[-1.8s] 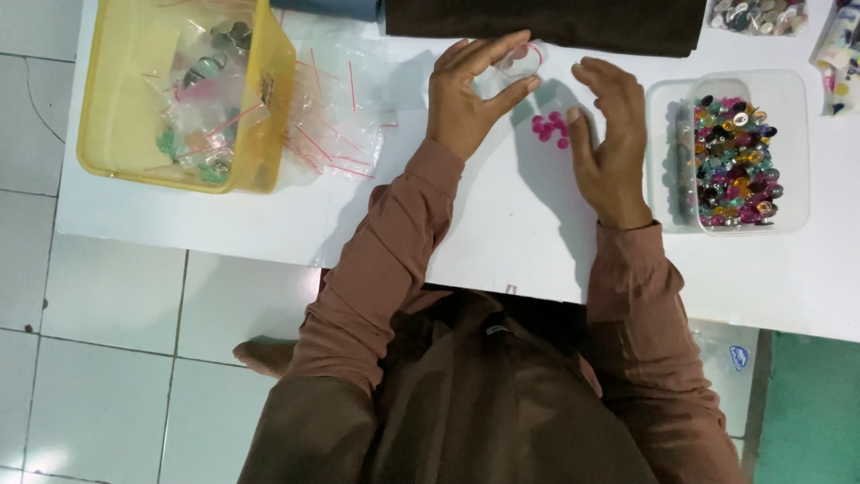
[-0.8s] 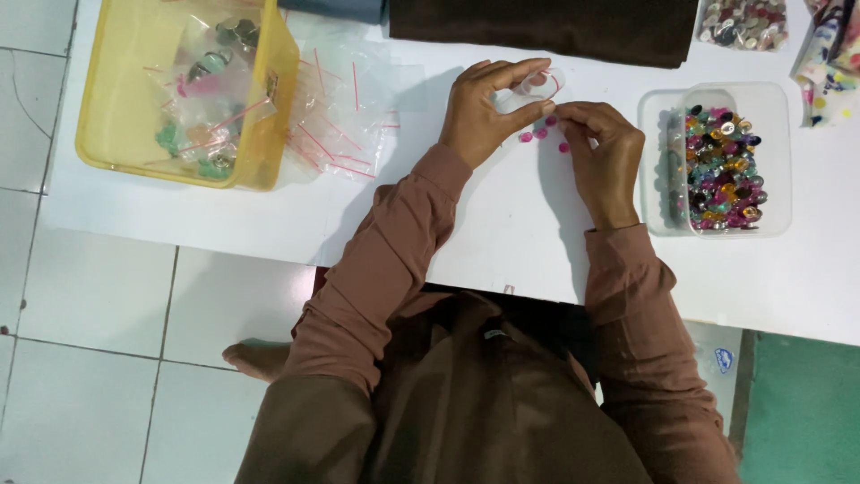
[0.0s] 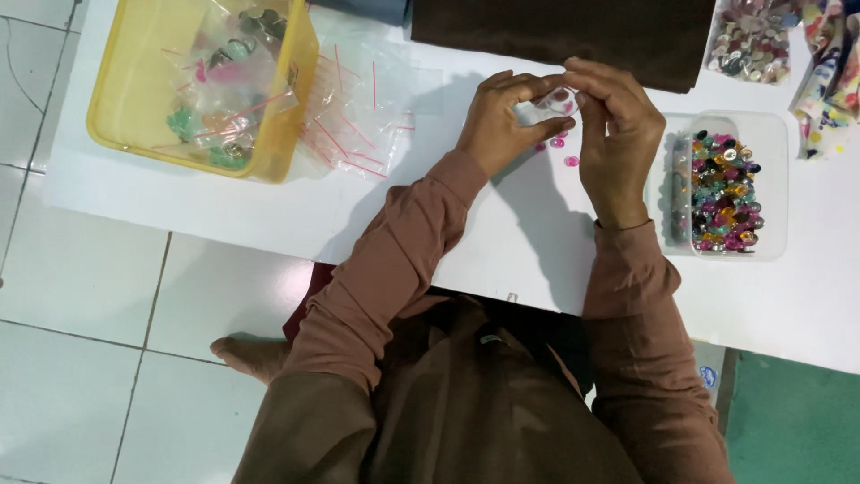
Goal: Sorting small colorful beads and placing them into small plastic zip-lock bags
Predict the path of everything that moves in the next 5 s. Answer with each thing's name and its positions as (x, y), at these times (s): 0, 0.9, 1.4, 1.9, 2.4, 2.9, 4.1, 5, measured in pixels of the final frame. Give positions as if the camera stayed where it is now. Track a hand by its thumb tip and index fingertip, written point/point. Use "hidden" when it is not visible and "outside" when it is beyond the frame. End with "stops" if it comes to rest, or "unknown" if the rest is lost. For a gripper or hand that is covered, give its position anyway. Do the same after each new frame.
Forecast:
small clear zip-lock bag: (551, 105) (551, 90) (553, 97) (552, 104) (553, 99) (559, 130) (562, 138) (590, 88)
bunch of pink beads: (559, 142) (578, 138) (589, 135) (567, 98) (541, 113) (555, 148) (555, 153) (574, 119)
left hand: (574, 127)/(565, 81) (569, 110)/(568, 67) (571, 117)/(571, 76) (577, 124)/(566, 92) (576, 124)/(572, 74) (571, 109)/(575, 91) (574, 114)/(571, 117) (563, 111)/(570, 79)
right hand: (583, 87)/(565, 76) (561, 172)/(548, 155) (584, 135)/(577, 122) (582, 89)/(568, 81) (587, 91)/(582, 85) (590, 105)/(603, 94) (586, 113)/(585, 123) (638, 98)/(631, 89)

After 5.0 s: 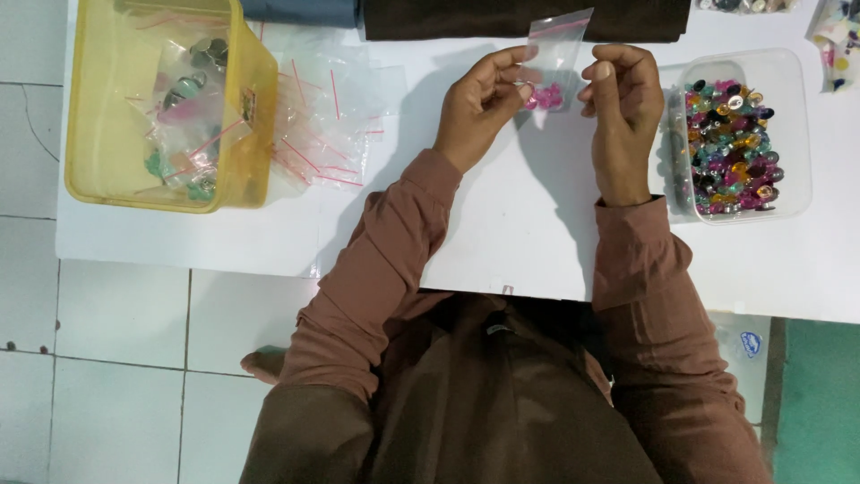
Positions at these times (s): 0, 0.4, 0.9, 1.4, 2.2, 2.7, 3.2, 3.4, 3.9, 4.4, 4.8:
small clear zip-lock bag: (555, 60) (559, 49) (540, 88) (541, 114) (543, 114) (529, 81) (545, 100) (539, 103) (552, 86) (555, 75) (548, 94)
bunch of pink beads: (543, 97) (543, 90) (530, 124) (537, 132) (539, 133) (541, 53) (548, 84) (544, 94) (560, 81) (550, 89) (538, 118)
left hand: (530, 90)/(532, 54) (539, 99)/(536, 55) (529, 87)/(534, 87) (538, 92)/(536, 95) (534, 87)/(539, 86) (518, 65)/(536, 52) (541, 97)/(548, 62) (535, 90)/(542, 79) (516, 70)/(535, 57) (533, 93)/(519, 31) (535, 92)/(541, 84)
right hand: (604, 65)/(598, 54) (553, 88)/(557, 79) (543, 102)/(546, 92) (563, 90)/(562, 84) (566, 87)/(566, 94) (524, 126)/(526, 104) (574, 80)/(573, 84) (570, 85)/(567, 84) (565, 90)/(577, 80) (575, 82)/(578, 60) (571, 85)/(566, 79)

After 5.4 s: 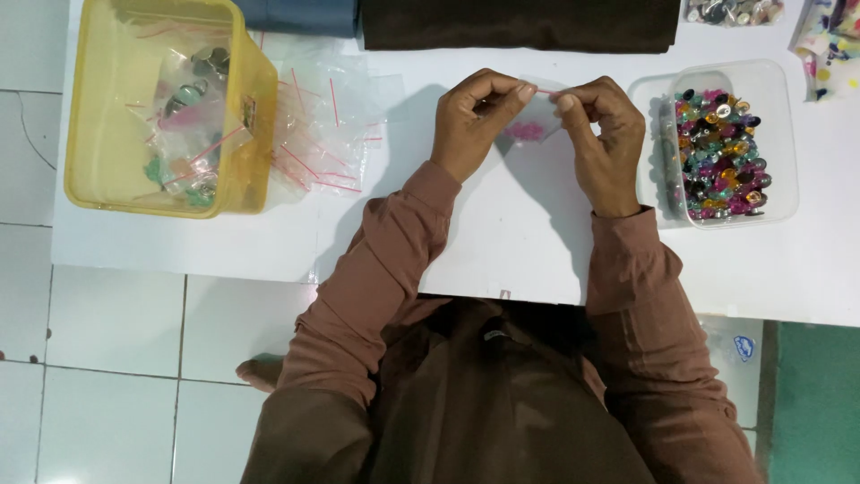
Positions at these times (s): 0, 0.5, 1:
small clear zip-lock bag: (536, 114) (528, 114) (499, 135)
left hand: (529, 91)/(528, 100) (523, 89)/(525, 82) (473, 135)/(479, 135)
right hand: (564, 93)/(555, 109) (513, 136)/(523, 125) (500, 141)/(506, 124)

